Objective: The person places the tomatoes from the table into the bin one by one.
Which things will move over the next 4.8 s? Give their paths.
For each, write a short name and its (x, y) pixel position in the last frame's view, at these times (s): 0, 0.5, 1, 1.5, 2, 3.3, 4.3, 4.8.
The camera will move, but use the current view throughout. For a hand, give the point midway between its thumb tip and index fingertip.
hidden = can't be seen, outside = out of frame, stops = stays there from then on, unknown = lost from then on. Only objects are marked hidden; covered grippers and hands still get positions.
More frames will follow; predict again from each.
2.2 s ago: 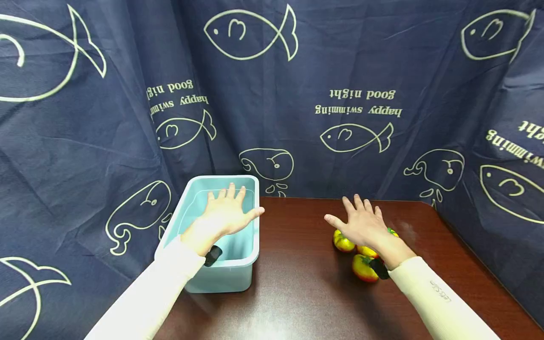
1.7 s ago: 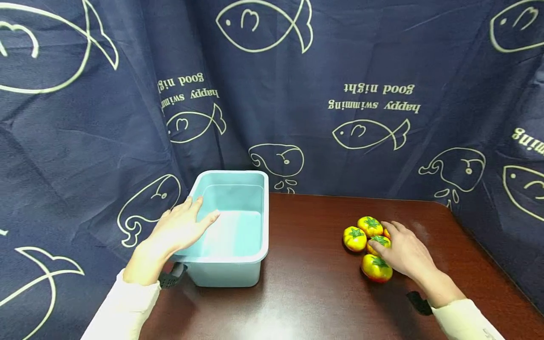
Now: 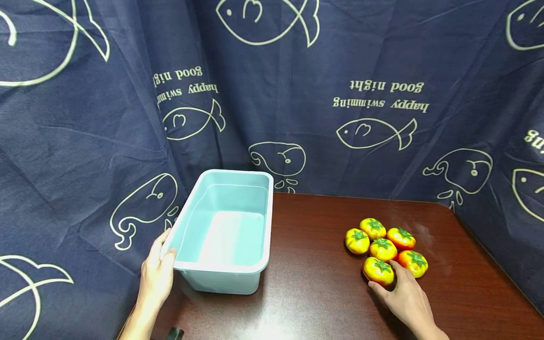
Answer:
yellow-red tomato: (378, 271) (374, 269) (375, 268) (376, 248) (361, 227) (316, 211) (274, 209) (253, 216)
right hand: (386, 272) (376, 268) (378, 266) (377, 245) (362, 223) (316, 208) (273, 207) (251, 216)

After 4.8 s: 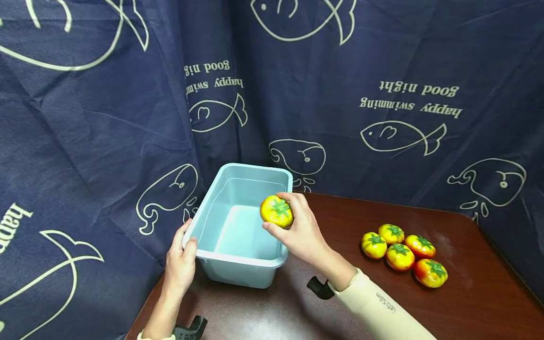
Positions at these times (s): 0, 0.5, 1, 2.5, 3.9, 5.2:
yellow-red tomato: (276, 212) (260, 221) (246, 228) (254, 256) stops
right hand: (275, 211) (259, 220) (246, 228) (307, 211) (365, 227) (370, 239)

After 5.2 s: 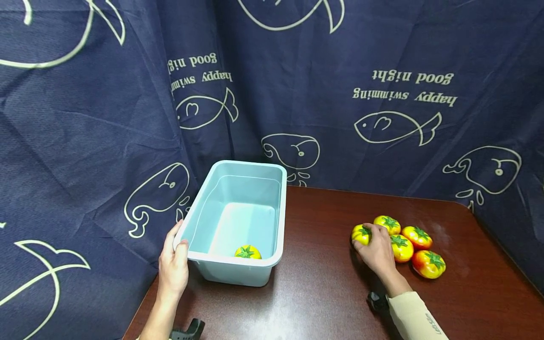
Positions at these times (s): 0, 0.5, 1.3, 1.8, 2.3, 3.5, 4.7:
yellow-red tomato: (362, 235) (361, 235) (361, 236) (359, 227) (348, 220) (338, 218) (313, 210)
right hand: (366, 234) (363, 232) (364, 232) (361, 223) (350, 215) (337, 213) (312, 205)

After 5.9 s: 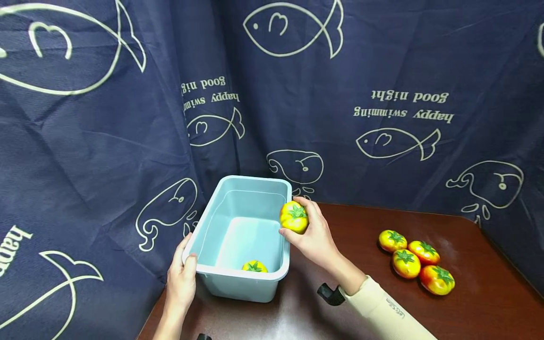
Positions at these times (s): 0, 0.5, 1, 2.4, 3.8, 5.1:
yellow-red tomato: (294, 218) (284, 220) (276, 221) (265, 252) stops
right hand: (293, 214) (283, 217) (274, 220) (256, 228) (309, 221) (378, 235)

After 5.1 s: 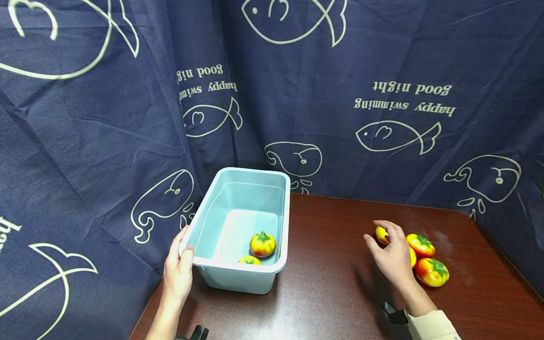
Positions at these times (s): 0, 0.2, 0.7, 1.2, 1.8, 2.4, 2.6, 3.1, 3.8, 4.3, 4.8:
yellow-red tomato: (411, 257) (411, 257) (411, 257) (401, 253) (399, 252) (397, 253) (397, 251) (385, 235) (350, 219) (326, 215) (299, 213)
right hand: (376, 230) (387, 231) (402, 236) (408, 242) (401, 249) (398, 253) (399, 250) (386, 232) (352, 214) (328, 209) (303, 206)

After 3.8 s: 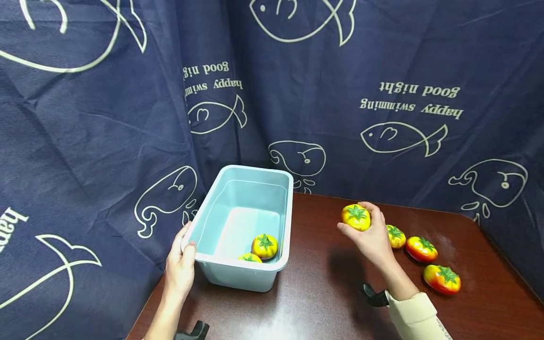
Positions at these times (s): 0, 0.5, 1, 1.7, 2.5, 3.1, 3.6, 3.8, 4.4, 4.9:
yellow-red tomato: (356, 218) (332, 214) (306, 211) (283, 211) (257, 217) (240, 229) (225, 258) stops
right hand: (356, 214) (332, 209) (307, 206) (285, 206) (261, 212) (243, 225) (237, 231) (238, 232) (275, 214) (336, 215)

